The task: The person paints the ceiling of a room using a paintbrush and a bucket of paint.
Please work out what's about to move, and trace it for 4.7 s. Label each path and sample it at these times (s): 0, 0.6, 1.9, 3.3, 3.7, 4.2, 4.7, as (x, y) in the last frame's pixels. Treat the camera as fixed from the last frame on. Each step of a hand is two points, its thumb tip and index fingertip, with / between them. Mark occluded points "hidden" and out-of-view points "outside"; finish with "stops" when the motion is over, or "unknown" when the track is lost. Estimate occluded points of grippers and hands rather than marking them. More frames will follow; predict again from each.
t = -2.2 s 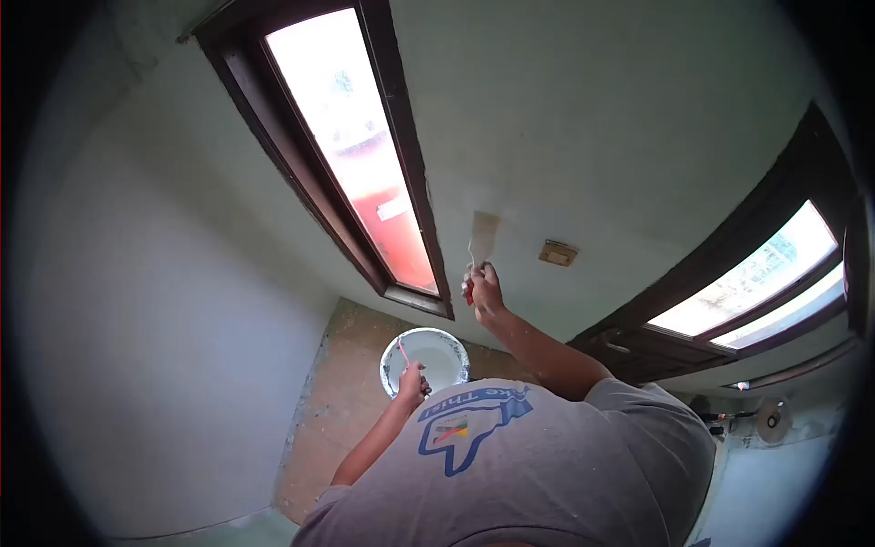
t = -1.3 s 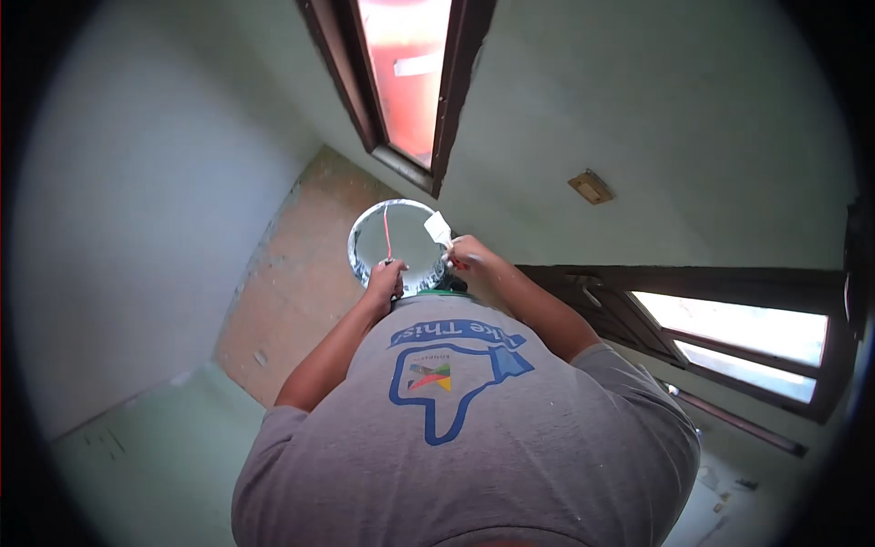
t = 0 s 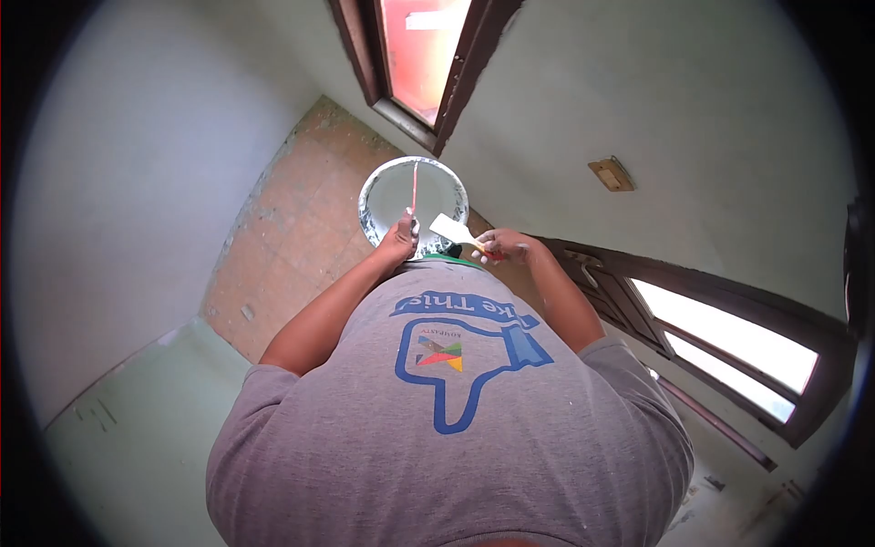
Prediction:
flat paintbrush: (461, 235) (566, 201) (593, 168) (561, 134) (547, 130) (559, 98) (562, 98)
left hand: (409, 207)/(416, 232) (411, 195)/(410, 214) (423, 203)/(405, 221) stops
right hand: (483, 247)/(474, 247) (558, 225)/(555, 217) (579, 181)/(568, 181) (554, 150)/(544, 152) (539, 145)/(530, 146) (548, 119)/(541, 122) (547, 116)/(538, 119)

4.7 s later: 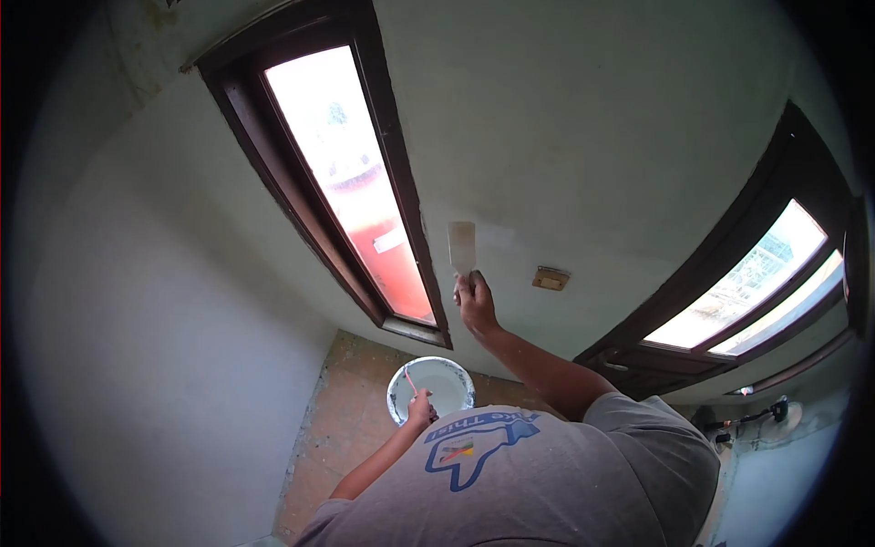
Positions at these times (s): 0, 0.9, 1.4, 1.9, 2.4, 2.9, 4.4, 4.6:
flat paintbrush: (463, 260) (477, 265) (490, 273) (488, 261) (491, 263) (506, 262) (533, 276) (529, 263)
right hand: (461, 276)/(458, 281) (475, 283)/(472, 285) (496, 294)/(491, 298) (480, 278)/(476, 278) (488, 277)/(482, 280) (502, 273)/(496, 276) (528, 291)/(519, 297) (527, 282)/(520, 288)

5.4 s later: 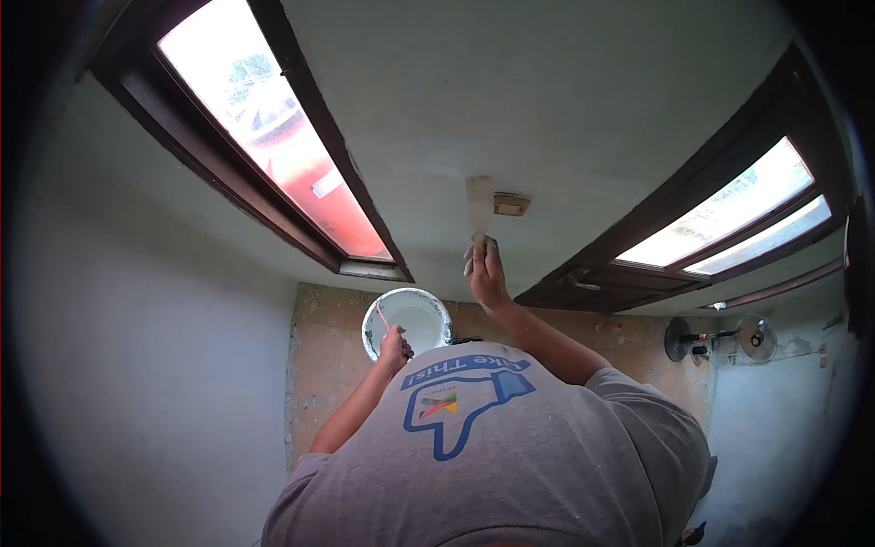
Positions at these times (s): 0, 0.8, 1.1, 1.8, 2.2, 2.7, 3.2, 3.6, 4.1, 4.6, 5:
flat paintbrush: (480, 222) (459, 220) (435, 187) (463, 223) (482, 203) (433, 286) (427, 338) (433, 340) (433, 336) (432, 342) (443, 323)
white paint bucket: (406, 327) (401, 328) (399, 330) (399, 334) (404, 334) (394, 338) stops
left hand: (403, 328)/(401, 331) (398, 328)/(397, 332) (398, 330)/(397, 333) (398, 335)/(396, 338) (402, 336)/(400, 339) (386, 333)/(400, 350) (397, 356)/(411, 367) (407, 362)/(420, 368) (421, 359)/(417, 360) (416, 357)/(419, 358) (404, 337)/(404, 351)
right hand: (478, 246)/(472, 245) (458, 239)/(453, 254) (432, 207)/(428, 224) (461, 233)/(456, 251) (477, 213)/(463, 219) (451, 294)/(449, 298) (440, 342)/(439, 341) (442, 342)/(445, 340) (442, 340)/(444, 339) (441, 344)/(444, 342) (460, 323)/(462, 329)

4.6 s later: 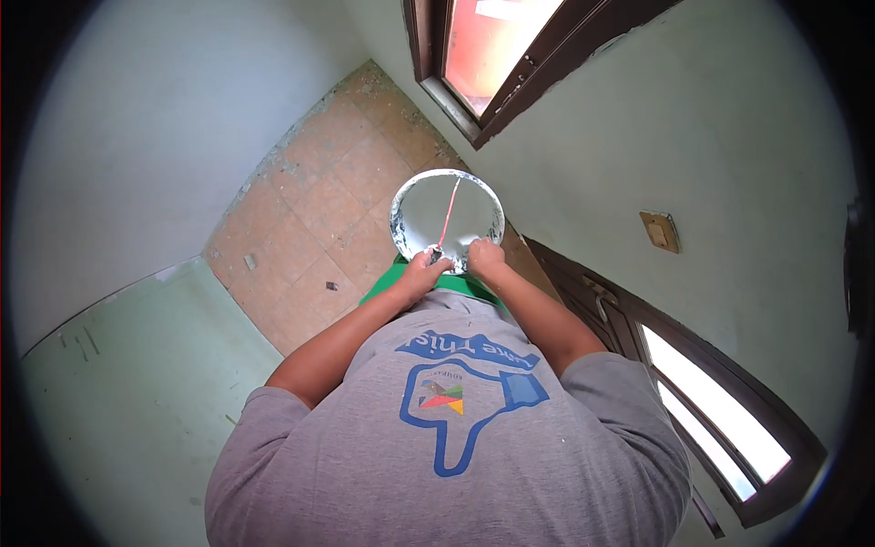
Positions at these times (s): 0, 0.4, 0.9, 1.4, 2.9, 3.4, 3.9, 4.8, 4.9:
flat paintbrush: (466, 243) (496, 242) (603, 265) (695, 351) (717, 389) (718, 388) (720, 393) (716, 404) (717, 396)
white paint bucket: (447, 220) (452, 226) (464, 231) (482, 234) (489, 249) (487, 248) (484, 241) (489, 251) (489, 251)
left hand: (452, 261)/(448, 259) (458, 231)/(445, 244) (444, 209)/(452, 238) (465, 202)/(465, 231) (484, 244)/(475, 245) (478, 237)/(474, 246) (461, 229)/(461, 231) (478, 242)/(474, 239) (478, 243)/(473, 240)
right hand: (473, 254)/(476, 253) (510, 257)/(505, 263) (596, 299)/(585, 290) (675, 368)/(671, 355) (697, 403)/(695, 392) (697, 406)/(698, 396) (697, 415)/(699, 405) (690, 417)/(687, 418) (695, 408)/(692, 410)

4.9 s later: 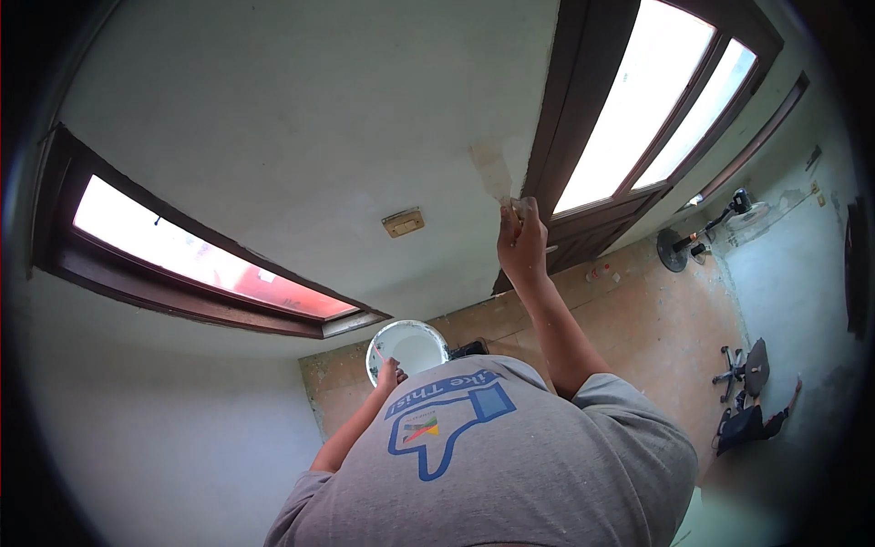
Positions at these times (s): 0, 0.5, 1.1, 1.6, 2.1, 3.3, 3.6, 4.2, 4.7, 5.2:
flat paintbrush: (499, 185) (529, 181) (538, 172) (562, 181) (530, 169) (530, 186) (537, 179) (500, 174) (520, 185) (506, 192)
right hand: (507, 211)/(515, 212) (544, 206)/(548, 203) (554, 194)/(558, 191) (569, 212)/(574, 201) (536, 196)/(538, 188) (540, 215)/(540, 200) (546, 218)/(547, 203) (515, 213)/(514, 196) (531, 221)/(533, 205) (520, 221)/(522, 209)

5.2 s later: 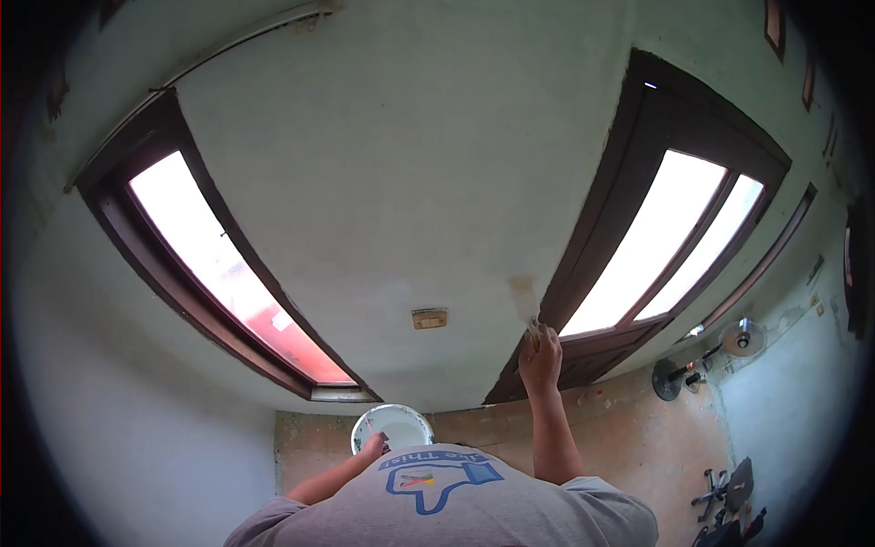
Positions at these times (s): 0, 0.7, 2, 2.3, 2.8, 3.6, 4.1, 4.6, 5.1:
flat paintbrush: (528, 310) (464, 340) (408, 441) (404, 443) (419, 432) (411, 440) (427, 409) (513, 347) (536, 306)
white paint bucket: (392, 431) (375, 439) (371, 440) (370, 440) (367, 437) (375, 434) (384, 433) (389, 433) (391, 429)
left hand: (388, 434)/(384, 436) (380, 439)/(376, 443) (404, 461)/(402, 463) (396, 458)/(395, 459) (384, 451)/(382, 452) (388, 451)/(386, 453) (378, 433)/(375, 436) stops
right hand: (534, 337)/(537, 327) (468, 368)/(473, 353) (416, 445)/(417, 443) (413, 443)/(413, 441) (429, 428)/(430, 430) (419, 443)/(421, 443) (444, 412)/(441, 411) (517, 370)/(520, 364) (539, 331)/(546, 321)

